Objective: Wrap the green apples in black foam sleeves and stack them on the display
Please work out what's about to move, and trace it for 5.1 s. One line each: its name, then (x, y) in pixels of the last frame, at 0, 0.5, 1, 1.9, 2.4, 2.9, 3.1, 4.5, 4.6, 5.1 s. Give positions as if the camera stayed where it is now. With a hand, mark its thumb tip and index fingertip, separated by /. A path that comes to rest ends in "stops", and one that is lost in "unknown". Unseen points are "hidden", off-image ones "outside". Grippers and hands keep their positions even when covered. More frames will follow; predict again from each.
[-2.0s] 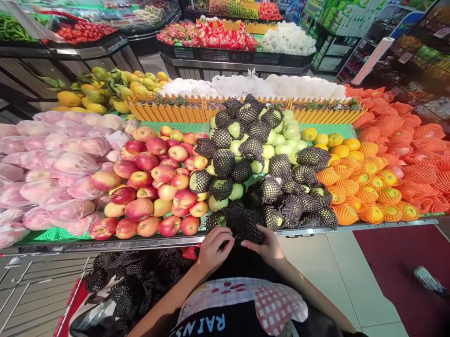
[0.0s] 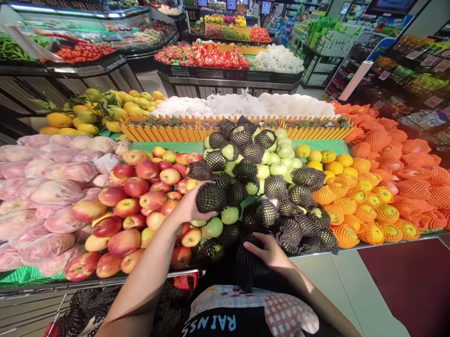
black foam net sleeve: (250, 265) (252, 256) (251, 245) (249, 256) (248, 255) (249, 252) (244, 242) (246, 256) stops
green apple in black net: (210, 198) (181, 139) (185, 161) stops
green apple: (230, 215) (230, 215) (230, 215) (233, 214) (239, 219) (238, 218) (234, 215) (242, 235) (241, 235) (243, 239)
left hand: (215, 210)/(214, 184) (195, 144)/(173, 136) (189, 167)/(177, 155) (237, 219)/(230, 208) (241, 219)/(237, 198) (235, 211)/(240, 206) (223, 209)/(239, 208) (234, 220)/(243, 233) (235, 220)/(242, 232) (239, 223)/(249, 234)
right hand: (244, 243)/(250, 251) (251, 235)/(259, 244) (258, 222)/(265, 236) (256, 231)/(260, 244) (254, 230)/(259, 243) (255, 233)/(260, 242) (250, 248)/(249, 244) (245, 243)/(249, 240) (243, 241)/(249, 239) (249, 225)/(239, 229)

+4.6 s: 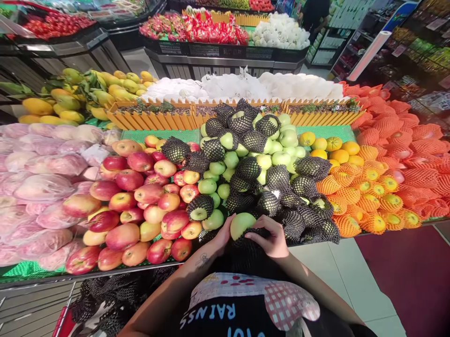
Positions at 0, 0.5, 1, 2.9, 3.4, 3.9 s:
black foam net sleeve: (247, 251) (248, 252) (244, 252) (234, 227) (244, 228) (238, 212)
green apple: (243, 227) (244, 233) (243, 241) (240, 222) (245, 226) (238, 211)
left hand: (236, 213)/(244, 225) (241, 216)/(251, 227) (236, 210)/(234, 205) (224, 225)/(235, 218) (247, 249)/(243, 212) (241, 224)/(235, 204)
right hand: (245, 236)/(251, 234) (251, 219)/(241, 222) (248, 220)/(232, 229) (254, 230)/(257, 230) (261, 205)/(263, 213) (249, 226)/(249, 220)

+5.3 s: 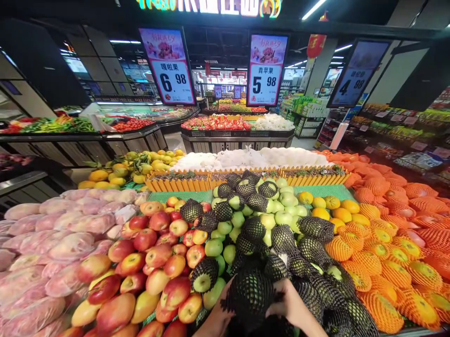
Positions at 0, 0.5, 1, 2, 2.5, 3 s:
black foam net sleeve: (250, 296) (246, 286) (264, 289) (249, 300) (252, 301) (252, 321)
green apple: (250, 295) (246, 285) (262, 288) (249, 299) (252, 301) (252, 319)
left hand: (241, 309)/(248, 278) (242, 297)/(240, 270) (246, 292)/(244, 284) (244, 271)/(240, 281) (240, 268)/(241, 277) outside/(248, 293)
right hand: (261, 321)/(270, 308) (265, 278)/(254, 283) (267, 299)/(257, 288) (248, 329)/(250, 284) (266, 284)/(252, 278) (257, 286)/(255, 277)

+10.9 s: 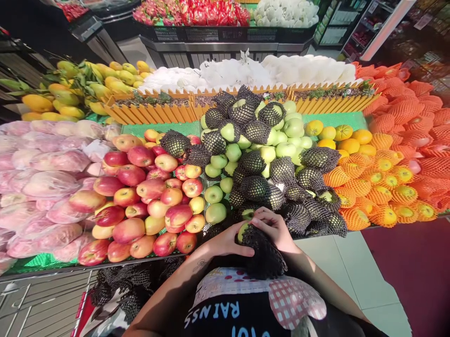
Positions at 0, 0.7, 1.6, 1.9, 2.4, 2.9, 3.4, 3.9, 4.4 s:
black foam net sleeve: (263, 252) (258, 251) (262, 241) (258, 240) (244, 234) (242, 216) (244, 215) (248, 226) (238, 232)
green apple: (245, 233) (245, 222) (251, 224) (247, 225) (242, 231) (242, 215) (244, 215) (246, 226) (235, 232)
left hand: (254, 255)/(261, 227) (250, 225)/(241, 224) (248, 225)/(254, 210) (251, 231)/(251, 210) (225, 214)/(240, 215) (224, 206)/(228, 205) (228, 208)/(230, 211) (238, 236)/(236, 201) (242, 251)/(237, 211)
right hand: (252, 220)/(251, 226) (259, 218)/(245, 208) (263, 212)/(250, 211) (259, 214)/(249, 214) (255, 212)/(247, 215) (249, 219)/(231, 215) (264, 214)/(237, 211) (268, 212)/(242, 211) (251, 216)/(239, 227)

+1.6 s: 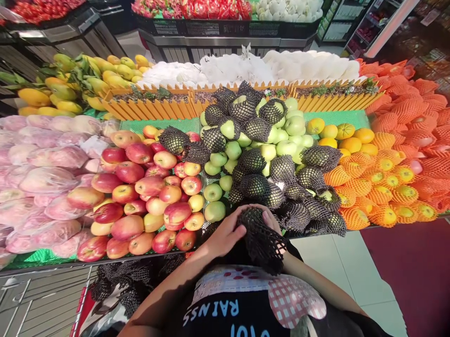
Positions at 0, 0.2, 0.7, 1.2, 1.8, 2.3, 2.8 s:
black foam net sleeve: (261, 241) (257, 239) (243, 233) (241, 214) (243, 214) (247, 225) (237, 230)
green apple: (250, 223) (247, 224) (241, 230) (241, 213) (243, 214) (245, 225) (234, 230)
left hand: (247, 224)/(253, 209) (250, 230)/(251, 208) (224, 213)/(239, 214) (223, 205)/(228, 203) (227, 206)/(229, 209) (237, 234)/(235, 200) (241, 250)/(236, 210)
right hand: (262, 211)/(249, 210) (259, 213)/(248, 213) (254, 211)/(247, 213) (248, 218)/(230, 214) (263, 213)/(236, 210) (268, 211)/(241, 210) (250, 215)/(238, 226)

